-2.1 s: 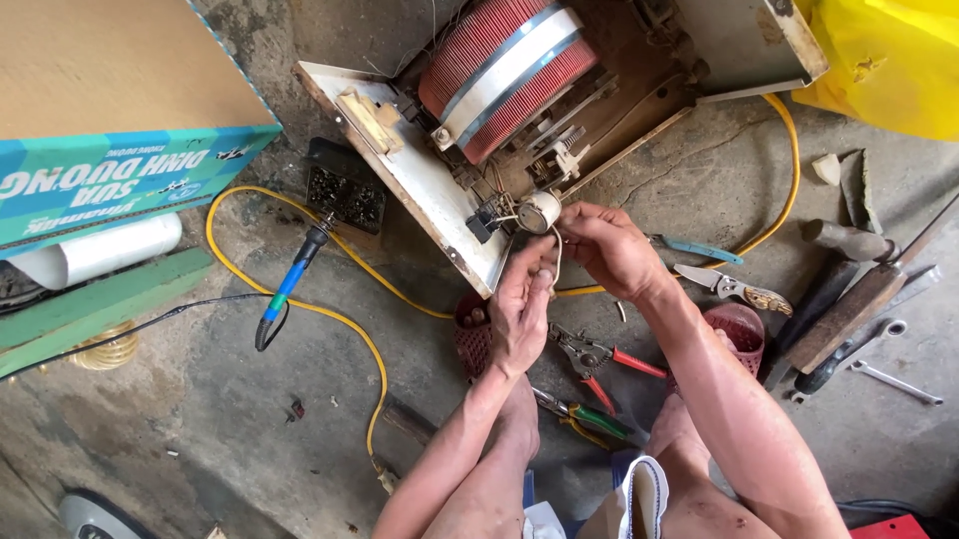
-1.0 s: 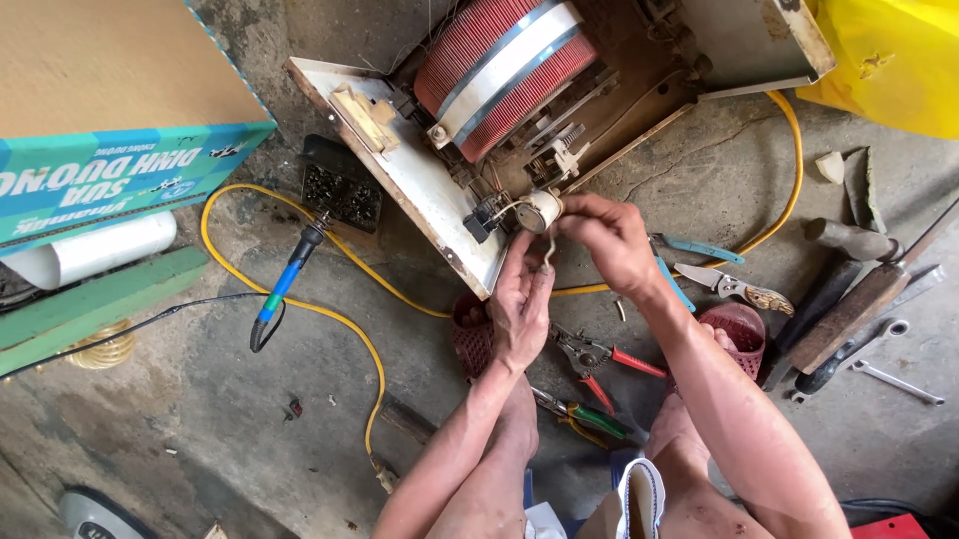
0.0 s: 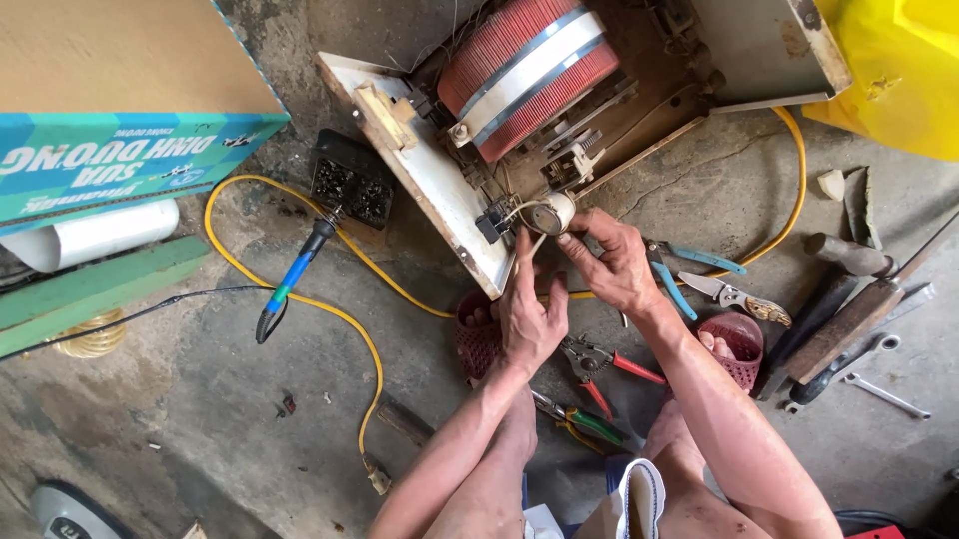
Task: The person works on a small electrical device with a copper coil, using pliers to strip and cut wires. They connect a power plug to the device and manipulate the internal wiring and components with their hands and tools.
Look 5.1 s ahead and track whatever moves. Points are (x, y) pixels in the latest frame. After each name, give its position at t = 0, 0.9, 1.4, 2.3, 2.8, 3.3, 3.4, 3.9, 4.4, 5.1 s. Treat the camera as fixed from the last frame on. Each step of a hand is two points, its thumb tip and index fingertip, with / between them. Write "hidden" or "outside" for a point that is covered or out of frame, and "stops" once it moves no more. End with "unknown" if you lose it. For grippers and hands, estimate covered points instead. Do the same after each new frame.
left hand: (557, 275)/(523, 224) (552, 242)/(547, 227) (574, 249)/(544, 220) (550, 246)/(544, 220) (550, 251)/(542, 243) (535, 262)/(538, 259) (535, 262)/(536, 259) (544, 262)/(539, 249) (521, 278)/(527, 224) (530, 291)/(528, 228)
right hand: (558, 235)/(553, 230) (551, 250)/(552, 245) (557, 219)/(559, 225) (567, 179)/(565, 174) (563, 244)/(565, 237) (532, 258)/(516, 244) (527, 257)/(513, 243) (526, 244)/(521, 239) (517, 237)/(519, 243) (517, 237)/(512, 240)

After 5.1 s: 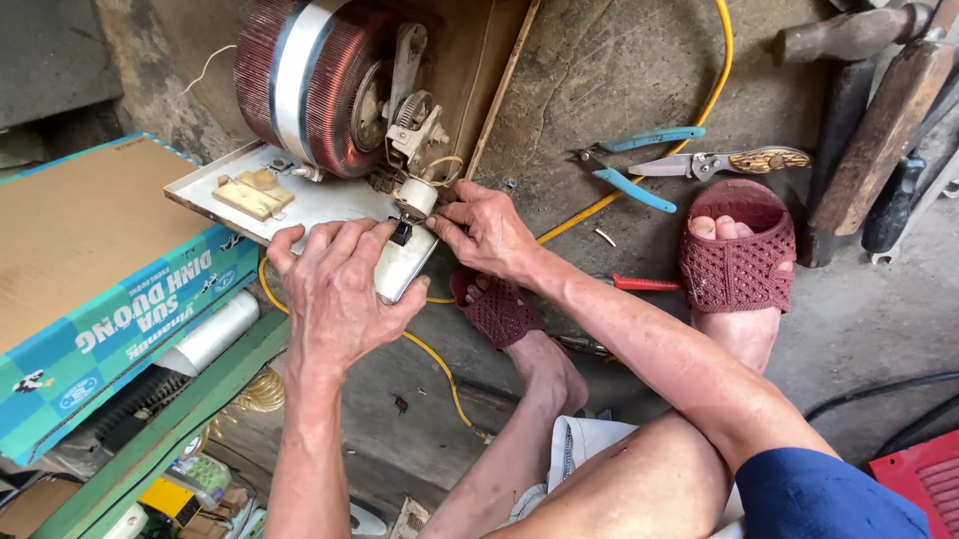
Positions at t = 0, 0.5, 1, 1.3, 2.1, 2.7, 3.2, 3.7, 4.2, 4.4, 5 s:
left hand: (428, 281)/(395, 228) (425, 277)/(397, 228) (425, 279)/(396, 231) (423, 276)/(396, 231) (420, 273)/(397, 232) (416, 281)/(402, 225) (418, 279)/(396, 236) (414, 281)/(395, 236) (416, 277)/(398, 232) (419, 278)/(396, 224) (404, 254)/(397, 232)
right hand: (433, 222)/(435, 225) (433, 228)/(439, 229) (432, 232)/(433, 232) (434, 230)/(434, 232) (430, 230)/(435, 233) (431, 228)/(437, 231) (426, 238)/(437, 238) (420, 233)/(435, 240) (425, 236)/(422, 231) (422, 235)/(427, 228) (417, 240)/(441, 229)

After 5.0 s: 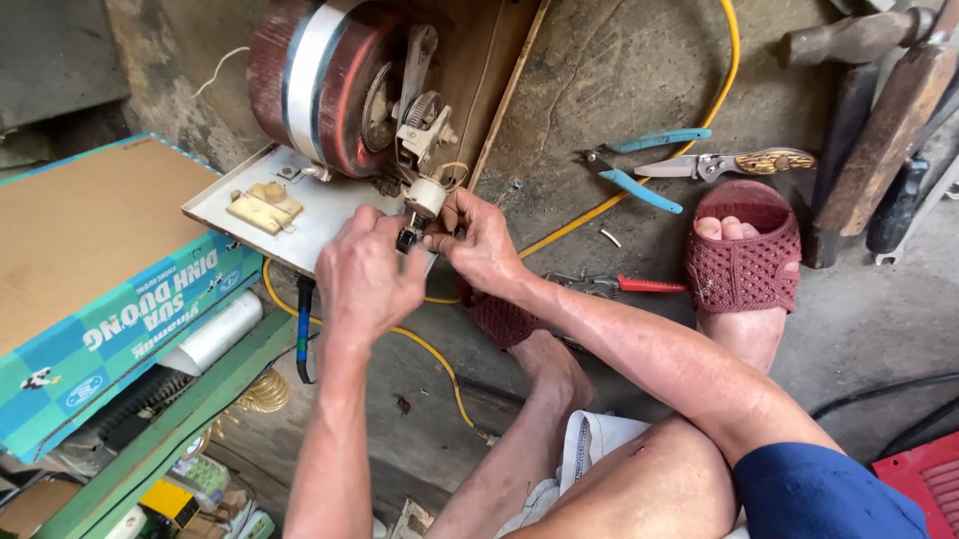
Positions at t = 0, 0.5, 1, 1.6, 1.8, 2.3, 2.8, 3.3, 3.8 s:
white metal panel of the copper coil device: (312, 217) (307, 218) (309, 222) (309, 214) (313, 214) (320, 226) (335, 225) (327, 230) (299, 220)
long metal tool with a thick wooden handle: (907, 105) (907, 105) (907, 105) (907, 105) (907, 105) (907, 105) outside (603, 307) (566, 318)
left hand: (411, 253)/(404, 231) (398, 234)/(401, 223) (391, 226)/(397, 226) (389, 243)/(406, 228) (397, 246)/(410, 236) (397, 239)/(402, 233) (390, 269)/(404, 240) (402, 252)/(400, 242) (386, 267)/(395, 249)
right hand: (423, 239)/(447, 228) (424, 245)/(431, 227) (421, 246)/(425, 237) (421, 234)/(433, 231) (423, 234)/(434, 230) (440, 240)/(440, 227) (879, 157)/(891, 139) (628, 352)/(620, 284) (596, 336)/(602, 328)

